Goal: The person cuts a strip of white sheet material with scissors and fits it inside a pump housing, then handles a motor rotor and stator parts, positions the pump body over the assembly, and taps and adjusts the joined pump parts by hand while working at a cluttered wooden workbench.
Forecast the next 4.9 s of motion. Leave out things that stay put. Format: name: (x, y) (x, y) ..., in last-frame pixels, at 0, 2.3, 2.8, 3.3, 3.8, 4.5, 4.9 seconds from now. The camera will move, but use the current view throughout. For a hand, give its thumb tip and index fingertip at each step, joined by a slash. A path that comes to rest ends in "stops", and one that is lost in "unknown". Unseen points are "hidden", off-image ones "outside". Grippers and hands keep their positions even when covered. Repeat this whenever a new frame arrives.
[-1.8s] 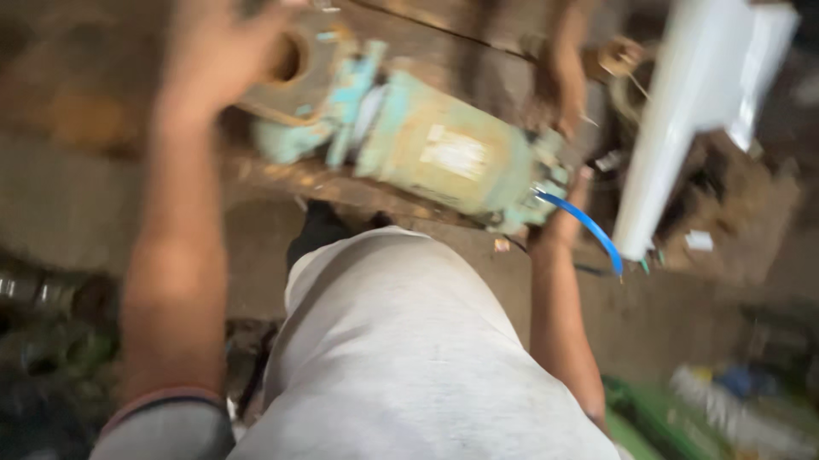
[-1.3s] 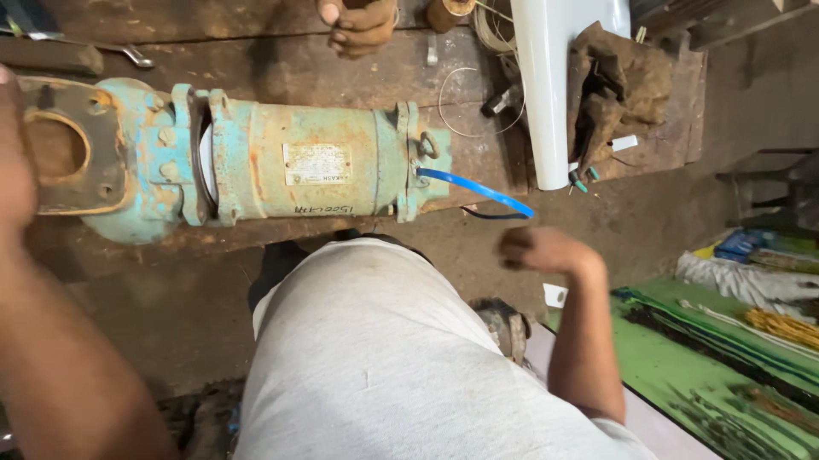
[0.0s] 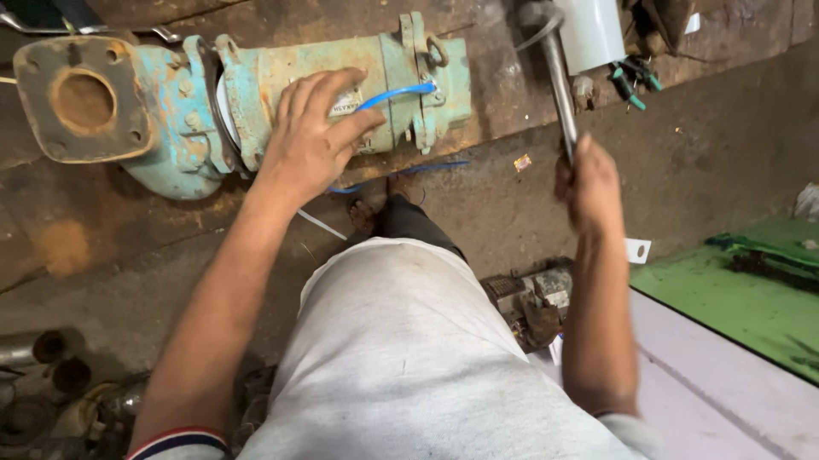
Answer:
metal-handled hammer: (561, 87) (520, 241) (478, 203) (455, 193) (582, 123) outside outside
right hand: (586, 137)/(563, 154) (543, 229)/(521, 227) (508, 218)/(489, 220) (447, 196)/(447, 205) (551, 160)/(551, 147) outside/(628, 0) (585, 38)/(574, 31)

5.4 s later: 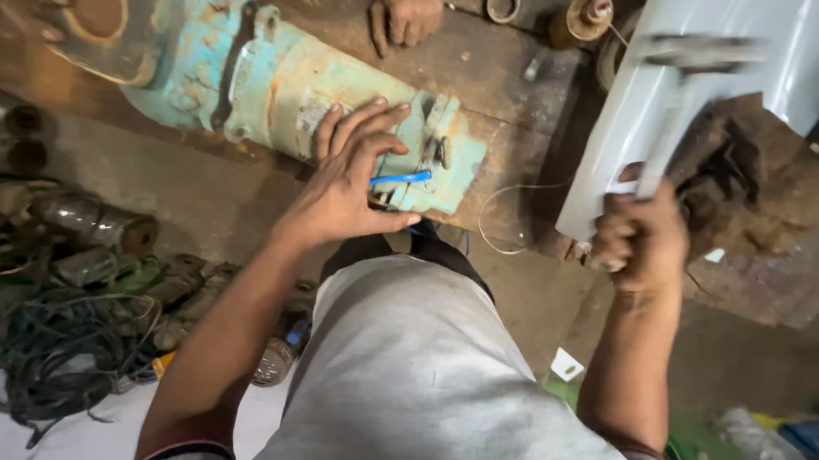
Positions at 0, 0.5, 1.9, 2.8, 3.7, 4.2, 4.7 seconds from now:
metal-handled hammer: (668, 134) (611, 214) (411, 262) (518, 171) hidden hidden (411, 211)
left hand: (413, 221)/(398, 146) (415, 215)/(402, 142) (430, 180)/(430, 89) (269, 198)/(246, 173) outside outside outside
right hand: (623, 203)/(625, 180) (559, 256)/(573, 242) (418, 257)/(421, 251) (528, 183)/(550, 164) (500, 209)/(513, 202) (471, 227)/(481, 225) (480, 254)/(486, 258)

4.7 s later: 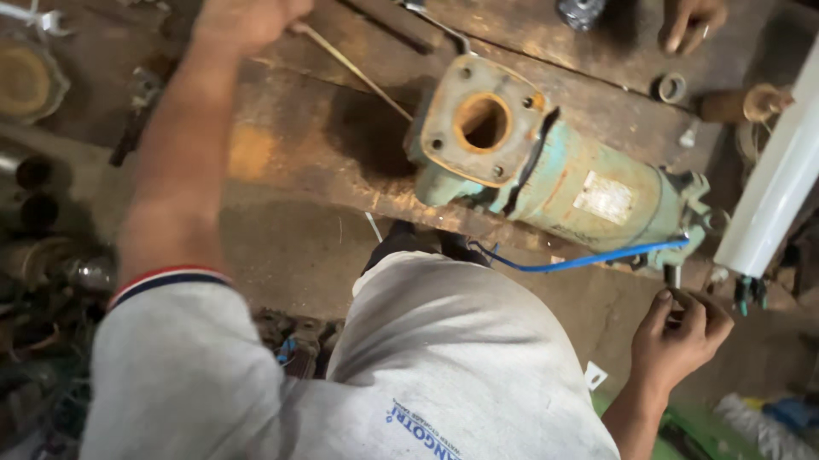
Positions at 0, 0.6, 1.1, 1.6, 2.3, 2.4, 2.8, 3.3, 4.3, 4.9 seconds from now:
thin wooden stick: (320, 43) (275, 32) (407, 154) (651, 380) (603, 361) (600, 347) (636, 344) (587, 323) hidden hidden
left hand: outside/(295, 5) (247, 3)/(246, 4) unknown
right hand: (668, 298)/(674, 302) (672, 310)/(675, 305) (648, 292)/(652, 284) (725, 440)/(746, 427) (606, 339)/(611, 335) (599, 341)/(612, 339) (653, 378)/(662, 357) (575, 274)/(584, 269) unknown

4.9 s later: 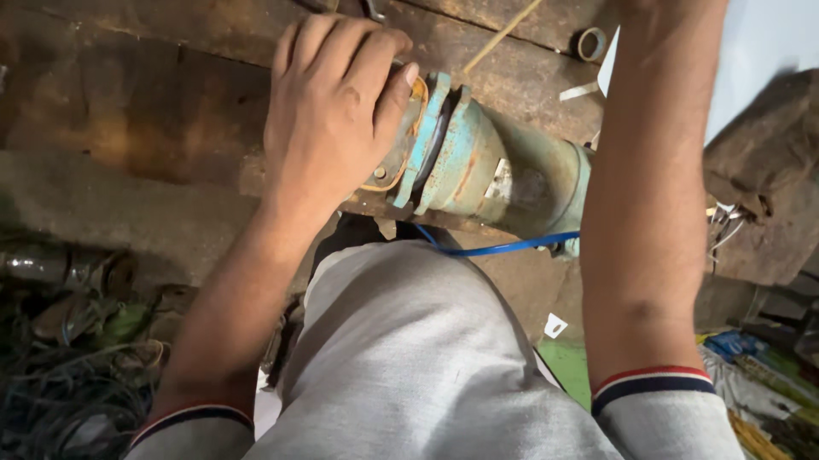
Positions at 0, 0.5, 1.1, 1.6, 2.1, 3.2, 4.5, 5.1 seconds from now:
teal pump and motor assembly: (461, 156) (454, 150) (451, 153) (436, 194) stops
thin wooden stick: hidden hidden (532, 25) (668, 92) (599, 250) (381, 337) (389, 228) (326, 307)
left hand: (402, 73)/(396, 54) (402, 82)/(394, 57) (408, 71)/(394, 56) (392, 236)/(390, 228) (387, 235)/(393, 219) (394, 244)/(394, 250) (398, 199)/(409, 190) (288, 266)/(295, 265)

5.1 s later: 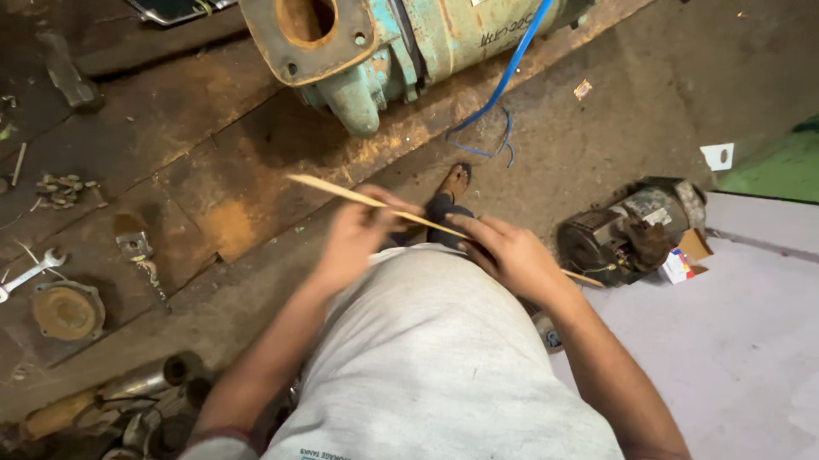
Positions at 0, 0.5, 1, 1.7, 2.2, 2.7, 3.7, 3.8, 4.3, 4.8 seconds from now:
teal pump and motor assembly: (429, 32) (429, 32) (409, 35) (420, 23) (366, 35) (363, 42) (350, 72) (348, 71) (363, 54) (362, 57)
thin wooden stick: (445, 230) hidden hidden (170, 217) stops
right hand: (464, 247)/(457, 214) (529, 123)/(525, 98) outside outside outside outside outside outside outside outside

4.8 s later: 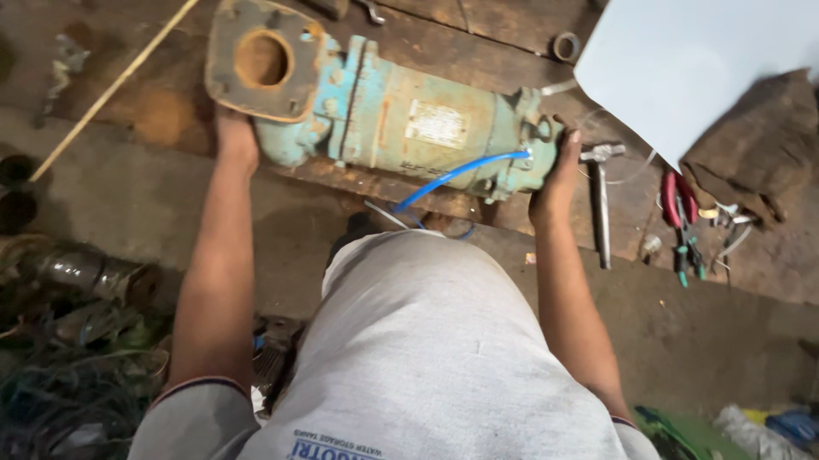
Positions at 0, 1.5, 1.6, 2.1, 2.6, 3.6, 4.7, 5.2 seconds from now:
small rusty bolt with nut: hidden hidden hidden hidden (343, 201) (415, 221) (375, 210) (348, 207)
left hand: (235, 75)/(234, 57) (150, 48)/(121, 36) (127, 29)/(98, 13) outside (330, 211)/(321, 179) (399, 204)/(394, 217) (372, 224)/(372, 193) (332, 217)/(338, 199)
right hand: (572, 139)/(558, 122) (564, 208)/(567, 201) (554, 214)/(557, 208) (480, 240)/(481, 231) (359, 218)/(361, 203) (426, 228)/(431, 224) (378, 209)/(390, 205) (352, 215)/(359, 206)

